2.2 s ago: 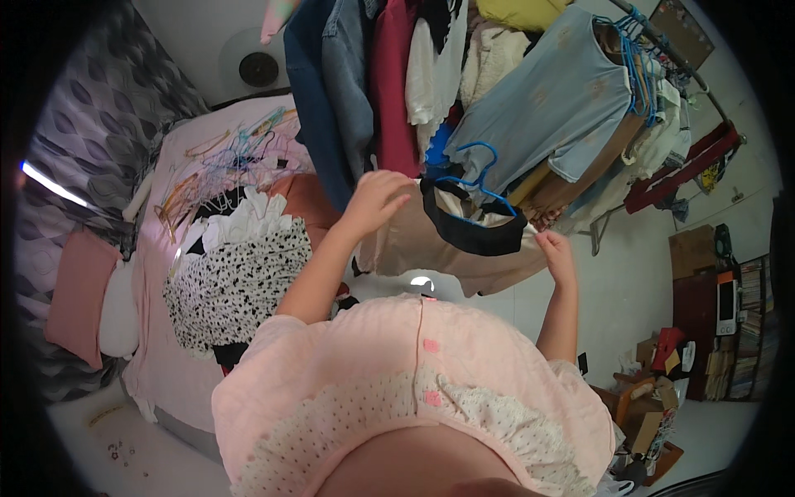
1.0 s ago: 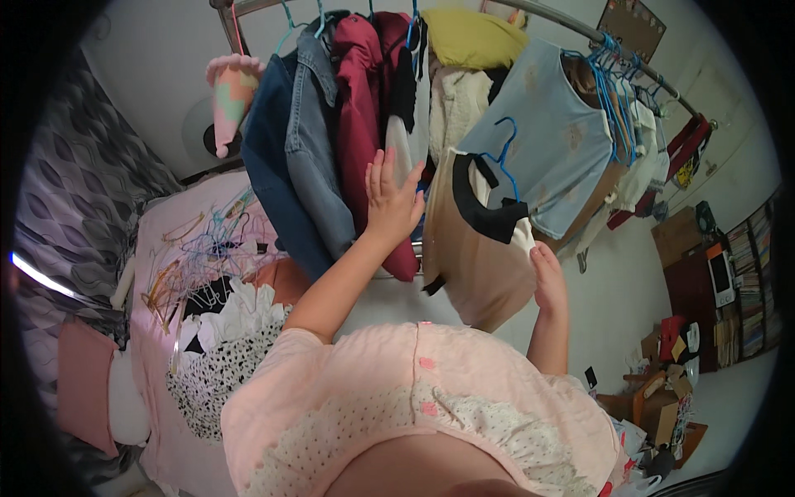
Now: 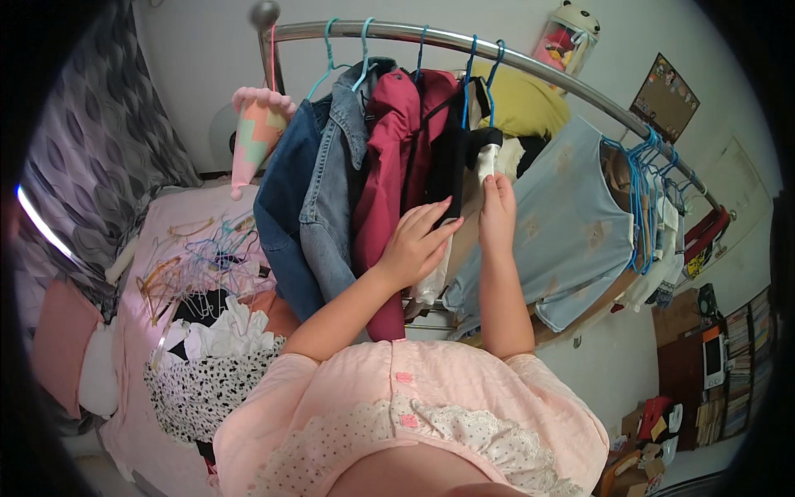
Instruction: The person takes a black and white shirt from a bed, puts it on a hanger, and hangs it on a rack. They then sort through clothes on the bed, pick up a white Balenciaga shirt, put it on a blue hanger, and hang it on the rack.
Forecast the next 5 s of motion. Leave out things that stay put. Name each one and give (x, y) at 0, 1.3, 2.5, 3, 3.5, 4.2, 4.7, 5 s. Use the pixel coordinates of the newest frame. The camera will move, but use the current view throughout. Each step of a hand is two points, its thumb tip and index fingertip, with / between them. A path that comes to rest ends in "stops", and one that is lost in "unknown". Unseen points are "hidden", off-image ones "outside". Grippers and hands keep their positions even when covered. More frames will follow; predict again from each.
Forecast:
cream shirt with black collar: (475, 193) (437, 210) (449, 211) hidden hidden hidden hidden hidden
black and white top: (445, 180) (421, 215) (419, 206) hidden hidden hidden hidden hidden
black-spotted white garment: (205, 388) (205, 388) (181, 426) (164, 401) (154, 401) (148, 412) (132, 414) (132, 414)
white Balenciaga shirt: (242, 333) (242, 333) (242, 333) (242, 333) (242, 333) (247, 362) (243, 364) (237, 356)
left hand: (442, 242)/(459, 222) (403, 297)/(407, 273) (238, 431)/(213, 424) (221, 402)/(202, 400) (217, 401)/(199, 395) (225, 437)/(226, 436) (219, 421)/(220, 420) (208, 386)/(199, 383)
right hand: (492, 176)/(481, 174) (401, 299)/(417, 262) (246, 397)/(223, 378) (221, 364)/(203, 349) (210, 383)/(211, 380) (223, 355)/(205, 353) (217, 361)/(209, 352) (207, 366)/(201, 366)

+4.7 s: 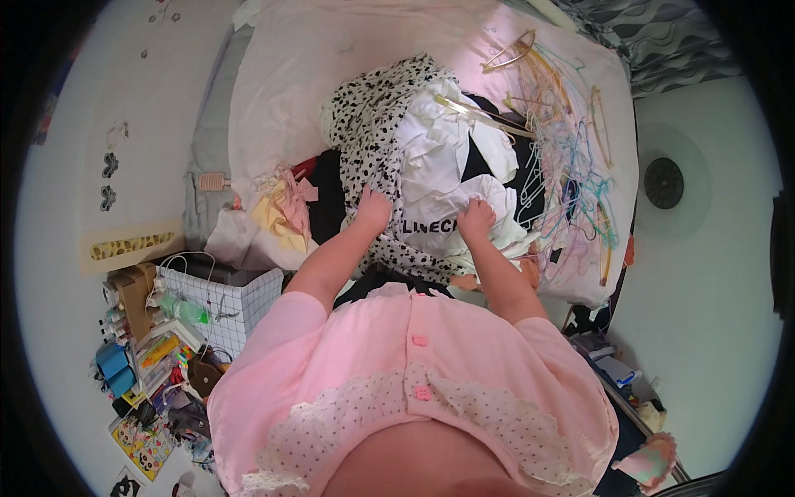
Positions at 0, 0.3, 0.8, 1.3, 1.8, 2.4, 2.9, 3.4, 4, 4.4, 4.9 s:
white Balenciaga shirt: (453, 217) (465, 219) (461, 222) (463, 205) (464, 180) (450, 187) (448, 219) (449, 212) (440, 212) (438, 198) (442, 194)
left hand: (382, 214)/(382, 210) (432, 209)/(433, 191) (432, 212)/(431, 206) (454, 172)/(446, 163) (411, 134)/(401, 126) (390, 172)/(392, 150) (398, 212)/(403, 195) (391, 194)/(387, 186) (377, 180)/(375, 179) (361, 183)/(358, 159) (342, 154)/(347, 138)
right hand: (464, 212)/(474, 198) (461, 211)/(459, 201) (479, 236)/(474, 228) (524, 190)/(522, 173) (574, 169)/(576, 158) (525, 187)/(535, 182) (506, 209)/(512, 200) (541, 211)/(549, 216) (547, 190)/(542, 192) (522, 209)/(524, 192) (535, 188)/(534, 184)

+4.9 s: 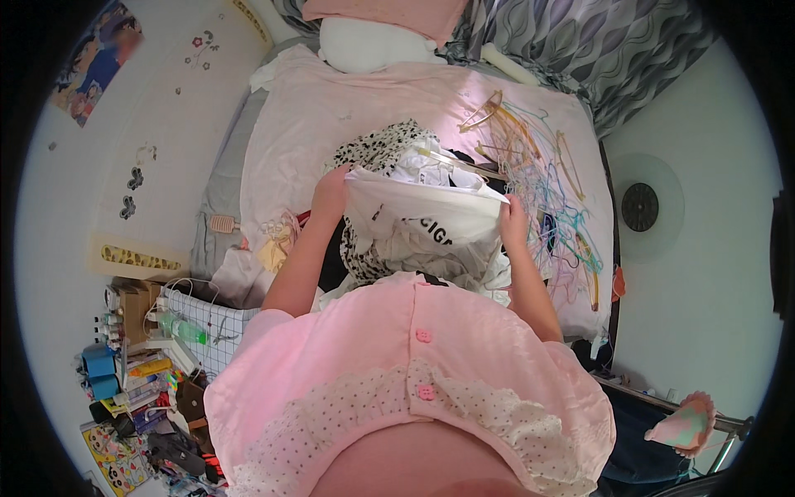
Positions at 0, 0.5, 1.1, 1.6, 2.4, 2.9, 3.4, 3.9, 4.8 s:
white Balenciaga shirt: (429, 226) (438, 232) (437, 215) (439, 192) (437, 209) (425, 241) (427, 241) (424, 241) (443, 246)
left hand: (345, 181)/(350, 169) (365, 201)/(363, 190) (335, 169)/(342, 161) (302, 137)/(309, 122) (320, 156)/(321, 148) (352, 237)/(352, 235) (385, 245)/(386, 238) (388, 247)/(380, 240) (467, 264)/(470, 253)
right hand: (505, 203)/(503, 202) (528, 218)/(527, 210) (539, 194)/(525, 183) (591, 178)/(582, 154) (566, 206)/(567, 204) (489, 271)/(487, 266) (465, 253)/(465, 236) (477, 273)/(477, 265) (507, 304)/(509, 304)

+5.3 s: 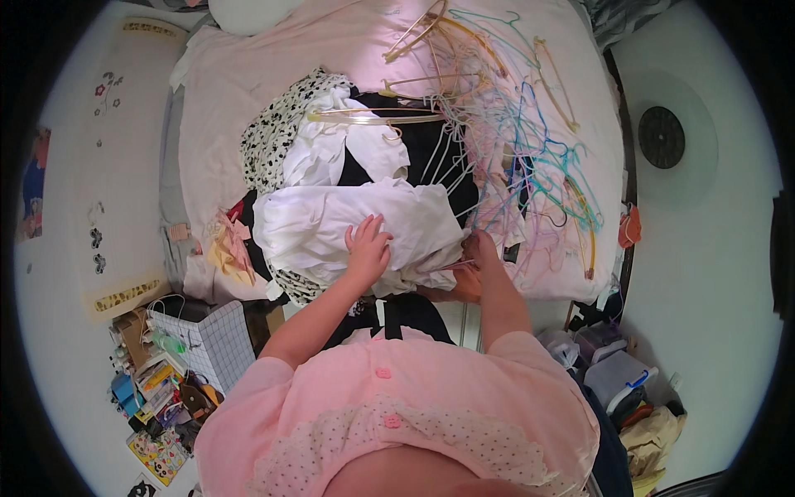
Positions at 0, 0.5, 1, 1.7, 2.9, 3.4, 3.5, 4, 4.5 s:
white Balenciaga shirt: (360, 230) (365, 235) (360, 230) (359, 230) (352, 221) (338, 231) (333, 230) (329, 228) (338, 232)
turquoise hanger: (537, 174) (534, 171) (528, 174) (544, 208) (544, 239) (428, 214) (415, 214) (380, 224) (407, 210)
left hand: (385, 249)/(389, 240) (397, 243)/(400, 236) (462, 232)/(475, 210) (444, 201)/(446, 201) (425, 221)/(427, 214) (382, 227)/(391, 203) (373, 227)/(373, 217) (367, 248)/(361, 244) (332, 227)/(333, 211)
right hand: (475, 231)/(471, 233) (530, 206)/(520, 199) (495, 216)/(499, 208) (509, 254)/(509, 248) (514, 285)/(515, 278) (466, 283)/(468, 276) (462, 283)/(463, 276) (402, 230)/(404, 217) (441, 226)/(442, 224)

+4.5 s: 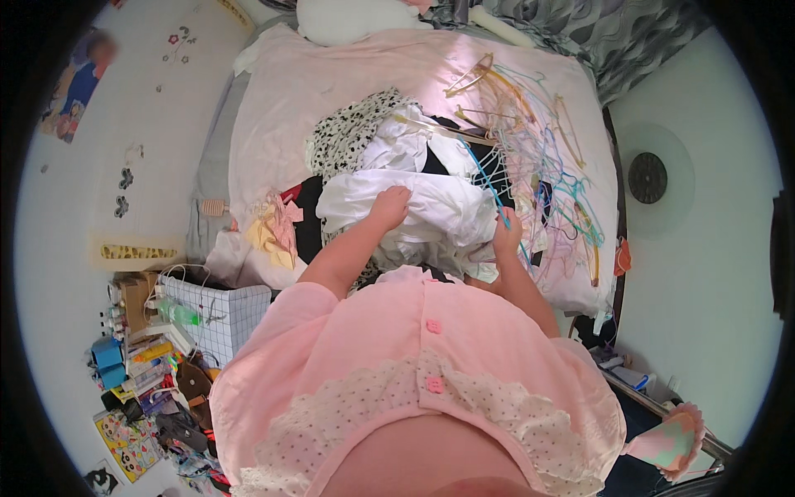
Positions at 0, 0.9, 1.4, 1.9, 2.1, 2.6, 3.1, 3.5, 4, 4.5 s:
white Balenciaga shirt: (410, 214) (409, 221) (400, 222) (399, 223) (395, 224) (383, 219) (378, 220) (380, 221) (388, 218) (391, 218)
turquoise hanger: (488, 186) (477, 224) (458, 230) (451, 223) (451, 213) (424, 193) (410, 181) (398, 169) (374, 173) (381, 172)
left hand: (405, 208)/(409, 194) (384, 218)/(383, 216) (378, 228)/(376, 226) (366, 210)/(367, 207) (372, 212)/(371, 209) (384, 195)/(385, 188) (390, 181)/(383, 175) (378, 174)/(374, 169) (350, 177)/(348, 172) (347, 178)/(349, 173)
right hand: (501, 210)/(498, 211) (496, 228)/(494, 225) (491, 221)/(487, 232) (483, 210)/(481, 223) (465, 203)/(466, 212) (427, 177)/(423, 191) (414, 177)/(425, 167) (400, 206)/(405, 188) (459, 224)/(465, 219) (467, 216)/(473, 209)

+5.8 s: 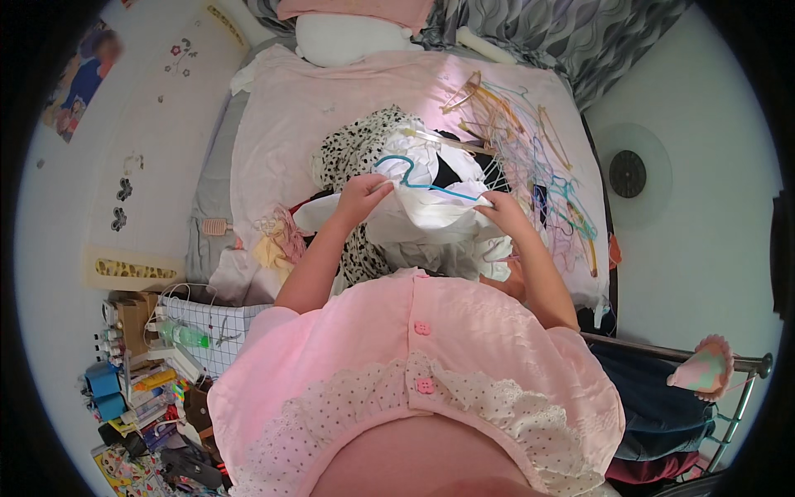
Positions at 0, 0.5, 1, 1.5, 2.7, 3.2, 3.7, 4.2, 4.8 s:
white Balenciaga shirt: (420, 224) (421, 226) (420, 226) (429, 221) (433, 219) (432, 205) (449, 204) (437, 206) (438, 220)
turquoise hanger: (410, 185) (416, 194) (414, 187) (450, 167) (414, 160) (430, 133) (462, 151) (440, 168) (438, 156)
left hand: (391, 189)/(388, 187) (397, 198)/(392, 201) (392, 188)/(390, 187) (362, 179)/(357, 175) (348, 176)/(341, 174) (373, 175)/(367, 175) (431, 196)/(435, 179) (375, 178)/(375, 158) (349, 164)/(349, 159)
right hand: (477, 211)/(479, 202) (481, 197)/(483, 194) (474, 204)/(487, 203) (509, 198)/(515, 197) (532, 183)/(529, 181) (471, 194)/(468, 191) (429, 185)/(427, 182) (492, 216)/(486, 209) (516, 196)/(526, 182)

